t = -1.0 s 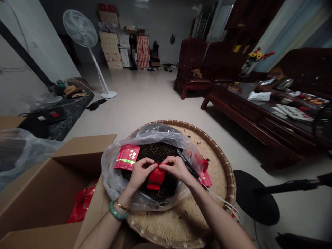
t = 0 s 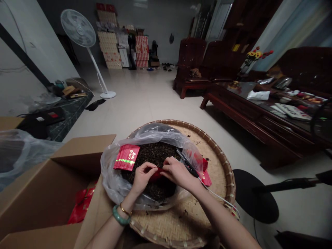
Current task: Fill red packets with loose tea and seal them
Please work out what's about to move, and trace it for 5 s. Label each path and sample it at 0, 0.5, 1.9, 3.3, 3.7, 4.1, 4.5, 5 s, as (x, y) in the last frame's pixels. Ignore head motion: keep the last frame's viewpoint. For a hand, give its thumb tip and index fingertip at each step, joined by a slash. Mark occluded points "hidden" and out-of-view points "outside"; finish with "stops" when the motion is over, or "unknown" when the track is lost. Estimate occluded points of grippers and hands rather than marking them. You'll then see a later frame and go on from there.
black handheld heat sealer: (188, 163) (188, 163) (180, 160) (173, 160) (169, 161) (169, 162) (179, 158) (186, 165)
left hand: (157, 168)/(156, 169) (156, 164)/(154, 165) (163, 172)/(162, 168) (163, 174)/(163, 171) (164, 174)/(165, 173) (164, 174)/(164, 173) (163, 173)/(163, 171) (164, 170)/(165, 168)
right hand: (162, 173)/(162, 174) (160, 165)/(162, 167) (176, 166)/(175, 153) (169, 163)/(165, 157) (166, 165)/(163, 159) (165, 166)/(164, 160) (174, 161)/(175, 153) (164, 163)/(166, 167)

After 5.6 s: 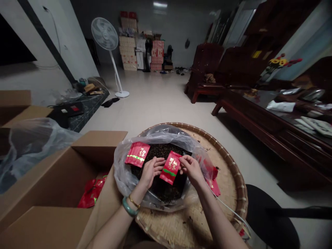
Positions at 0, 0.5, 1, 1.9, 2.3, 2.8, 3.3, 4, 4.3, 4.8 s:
red tea packet: (139, 154) (139, 149) (160, 156) (166, 171) (168, 166) (168, 170) (167, 173) (162, 168) (155, 163) (155, 162)
left hand: (159, 156)/(165, 161) (145, 154)/(144, 149) (156, 159)/(159, 157) (165, 168)/(165, 164) (164, 168)/(164, 165) (165, 168)/(165, 164) (158, 163)/(164, 163) (160, 172)/(161, 161) (156, 167)/(152, 157) (156, 166)/(152, 157)
right hand: (177, 158)/(179, 162) (168, 152)/(165, 151) (174, 156)/(169, 155) (174, 163)/(172, 164) (173, 167)/(172, 167) (172, 170)/(168, 168) (175, 168)/(167, 174) (180, 165)/(174, 167) (168, 177)/(165, 162) (165, 181)/(160, 166)

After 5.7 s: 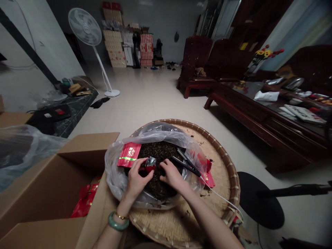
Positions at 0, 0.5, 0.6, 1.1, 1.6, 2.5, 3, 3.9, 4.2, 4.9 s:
red tea packet: (150, 165) (151, 165) (152, 165) (156, 164) (156, 166) (156, 166) (153, 166) (156, 166) stops
left hand: (151, 169)/(148, 160) (152, 169)/(150, 160) (154, 169)/(151, 160) (159, 168)/(157, 157) (158, 168)/(157, 158) (158, 169)/(157, 159) (154, 167)/(151, 157) (158, 170)/(157, 159) stops
right hand: (162, 176)/(159, 170) (168, 165)/(168, 162) (170, 162)/(171, 158) (162, 160)/(159, 154) (164, 164)/(160, 162) (162, 165)/(155, 161) (164, 176)/(161, 169) (167, 162)/(164, 159) (165, 161)/(161, 159) (162, 164)/(159, 164)

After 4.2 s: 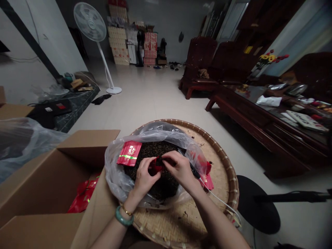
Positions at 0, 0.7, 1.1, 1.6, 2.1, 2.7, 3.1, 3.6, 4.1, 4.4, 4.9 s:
red tea packet: (157, 166) (157, 168) (157, 168) (158, 169) (159, 169) (160, 168) (159, 168) (160, 171) stops
left hand: (158, 170)/(157, 159) (159, 170)/(157, 158) (159, 172)/(157, 164) (162, 174)/(162, 167) (164, 174)/(164, 168) (164, 173)/(162, 168) (164, 173)/(164, 164) (162, 163)/(162, 165) (163, 159)/(163, 161) (163, 159)/(163, 161) (169, 168)/(168, 164)
right hand: (167, 161)/(163, 159) (163, 164)/(160, 164) (155, 176)/(157, 172) (167, 162)/(162, 162) (161, 161)/(159, 163) (171, 160)/(169, 162) (164, 170)/(160, 168) (164, 167)/(164, 167) (164, 162)/(166, 158) (165, 160)/(168, 164) (165, 162)/(166, 164)

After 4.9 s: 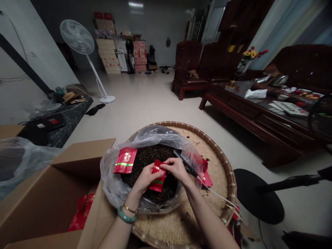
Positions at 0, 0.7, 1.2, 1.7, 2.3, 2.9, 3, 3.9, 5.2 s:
black handheld heat sealer: (187, 165) (181, 158) (167, 164) (167, 160) (168, 162) (177, 157) (176, 158) (183, 164) (183, 164)
left hand: (164, 170)/(163, 167) (162, 172)/(161, 168) (166, 175)/(163, 172) (159, 169)/(163, 168) (162, 170)/(165, 173) (159, 170)/(162, 169) (159, 169)/(161, 167) (156, 162)/(160, 167) (131, 163)/(127, 159)
right hand: (159, 165)/(161, 167) (177, 164)/(177, 153) (164, 169)/(161, 162) (165, 164)/(162, 159) (164, 166)/(162, 159) (174, 161)/(174, 152) (174, 161)/(173, 152) (161, 168)/(162, 169) (165, 165)/(166, 167)

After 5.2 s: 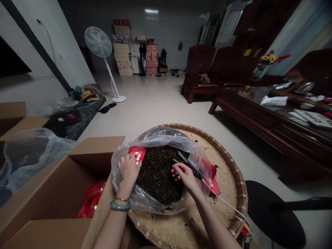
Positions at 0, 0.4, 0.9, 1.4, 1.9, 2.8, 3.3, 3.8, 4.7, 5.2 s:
red tea packet: (137, 154) (137, 153) (136, 152) (166, 173) (167, 171) (164, 178) (167, 174) (158, 165) (153, 164) (152, 163)
left hand: (139, 161)/(136, 156) (140, 159)/(137, 154) (135, 157)/(137, 153) (167, 171)/(169, 170) (165, 173)/(165, 168) (157, 167)/(163, 167) (167, 178)/(170, 166) (160, 170)/(157, 160) (157, 168)/(153, 159) (156, 168)/(152, 159)
right hand: (174, 166)/(173, 168) (173, 167)/(172, 169) (172, 167)/(172, 168) (173, 168)/(172, 157) (179, 169)/(175, 169) (173, 175)/(164, 177) (171, 170)/(165, 178) (175, 178)/(168, 166) (165, 185)/(162, 176) (169, 175)/(168, 171)

